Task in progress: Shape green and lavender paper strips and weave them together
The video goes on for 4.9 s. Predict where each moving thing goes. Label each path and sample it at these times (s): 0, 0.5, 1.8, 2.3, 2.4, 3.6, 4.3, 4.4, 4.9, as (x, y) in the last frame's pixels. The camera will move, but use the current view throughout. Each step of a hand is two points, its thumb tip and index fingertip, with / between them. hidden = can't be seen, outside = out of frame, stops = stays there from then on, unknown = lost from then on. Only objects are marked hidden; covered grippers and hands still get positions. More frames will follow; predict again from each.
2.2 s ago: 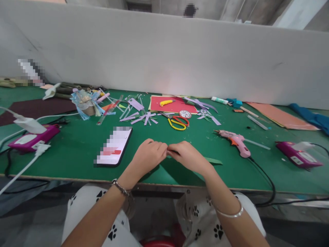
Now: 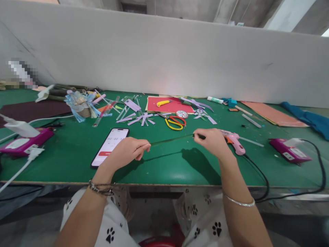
green paper strips: (175, 139) (180, 138) (168, 143) (182, 136) (183, 136) (184, 151) (163, 172) (164, 174) (161, 181)
left hand: (148, 146)/(145, 156) (152, 147)/(145, 158) (145, 133)/(141, 145) (124, 129)/(123, 125) (130, 130)/(129, 121) (173, 161)/(174, 156) (160, 142)/(161, 136) (164, 142)/(163, 135) (159, 139)/(161, 136)
right hand: (198, 137)/(195, 141) (210, 131)/(207, 134) (170, 144)/(166, 157) (178, 133)/(175, 139) (181, 130)/(176, 135) (182, 132)/(174, 144) (162, 156)/(162, 154) (161, 153)/(165, 147) (159, 153)/(166, 152)

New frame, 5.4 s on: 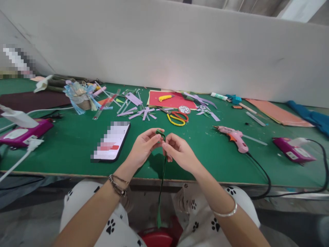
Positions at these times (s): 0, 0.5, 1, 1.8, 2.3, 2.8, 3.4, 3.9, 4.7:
green paper strips: (163, 176) (164, 181) (158, 184) (166, 181) (181, 176) (169, 174) (167, 172) (168, 168) (166, 162)
left hand: (163, 136)/(163, 132) (164, 139)/(165, 147) (164, 137)/(156, 151) (159, 131)/(158, 145) (166, 140)/(160, 151) (165, 137)/(160, 148) (166, 139)/(160, 150) (165, 136)/(158, 148) (167, 136)/(161, 148)
right hand: (162, 144)/(167, 148) (168, 141)/(172, 145) (165, 139)/(168, 148) (165, 140)/(168, 148) (166, 139)/(175, 147) (166, 139)/(175, 148) (165, 137)/(174, 147) (166, 135)/(174, 148) (167, 134)/(172, 147)

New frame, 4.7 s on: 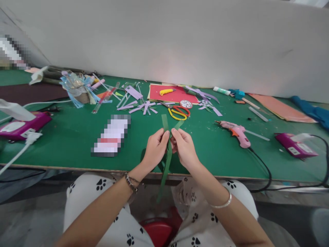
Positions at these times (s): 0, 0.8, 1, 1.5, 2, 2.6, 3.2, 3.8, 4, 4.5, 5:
green paper strips: (169, 156) (171, 157) (172, 156) (175, 156) (175, 152) (174, 151) (172, 146) (170, 136) (170, 136) (173, 146) (170, 148)
left hand: (169, 131)/(163, 142) (170, 130)/(165, 141) (169, 129)/(163, 141) (169, 131)/(165, 140) (170, 129)/(167, 137) (169, 129)/(167, 138) (168, 133)/(167, 141) (168, 134)/(165, 144) (169, 133)/(164, 143) (171, 135)/(169, 142) (166, 130)/(160, 143)
right hand: (169, 129)/(175, 141) (167, 132)/(173, 142) (168, 132)/(173, 142) (166, 132)/(171, 141) (171, 129)/(175, 140) (170, 131)/(173, 142) (169, 133)/(168, 141) (170, 131)/(177, 142) (169, 132)/(177, 143) (174, 127)/(180, 142) (170, 132)/(177, 144)

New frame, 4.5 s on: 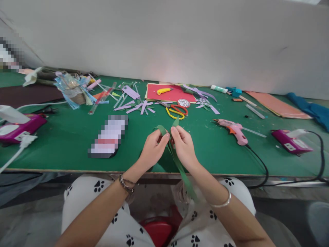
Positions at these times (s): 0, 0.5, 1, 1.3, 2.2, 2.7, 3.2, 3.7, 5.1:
green paper strips: (170, 145) (168, 148) (168, 146) (169, 144) (167, 146) (168, 143) (168, 142) (169, 138) (173, 137)
left hand: (168, 134)/(166, 142) (163, 130)/(157, 143) (165, 132)/(165, 139) (163, 129)/(160, 139) (168, 131)/(162, 144) (166, 131)/(158, 144) (166, 131)/(157, 142) (169, 132)/(163, 143) (171, 129)/(165, 141)
right hand: (170, 127)/(177, 141) (167, 132)/(174, 143) (166, 132)/(173, 142) (168, 129)/(176, 142) (170, 130)/(177, 142) (169, 131)/(177, 141) (168, 131)/(176, 141) (171, 127)/(178, 140) (174, 128)/(180, 140)

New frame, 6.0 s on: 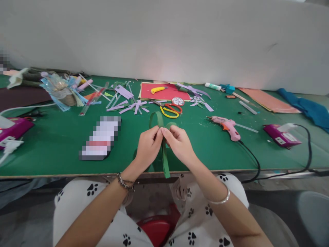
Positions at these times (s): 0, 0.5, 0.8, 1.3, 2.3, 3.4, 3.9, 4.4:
green paper strips: (162, 133) (165, 133) (163, 126) (162, 125) (164, 124) stops
right hand: (162, 128)/(173, 139) (166, 126)/(173, 138) (164, 129)/(173, 140) (167, 125)/(173, 139) (165, 126)/(172, 141) (164, 129)/(173, 142) (169, 126)/(176, 140) (167, 128)/(175, 142)

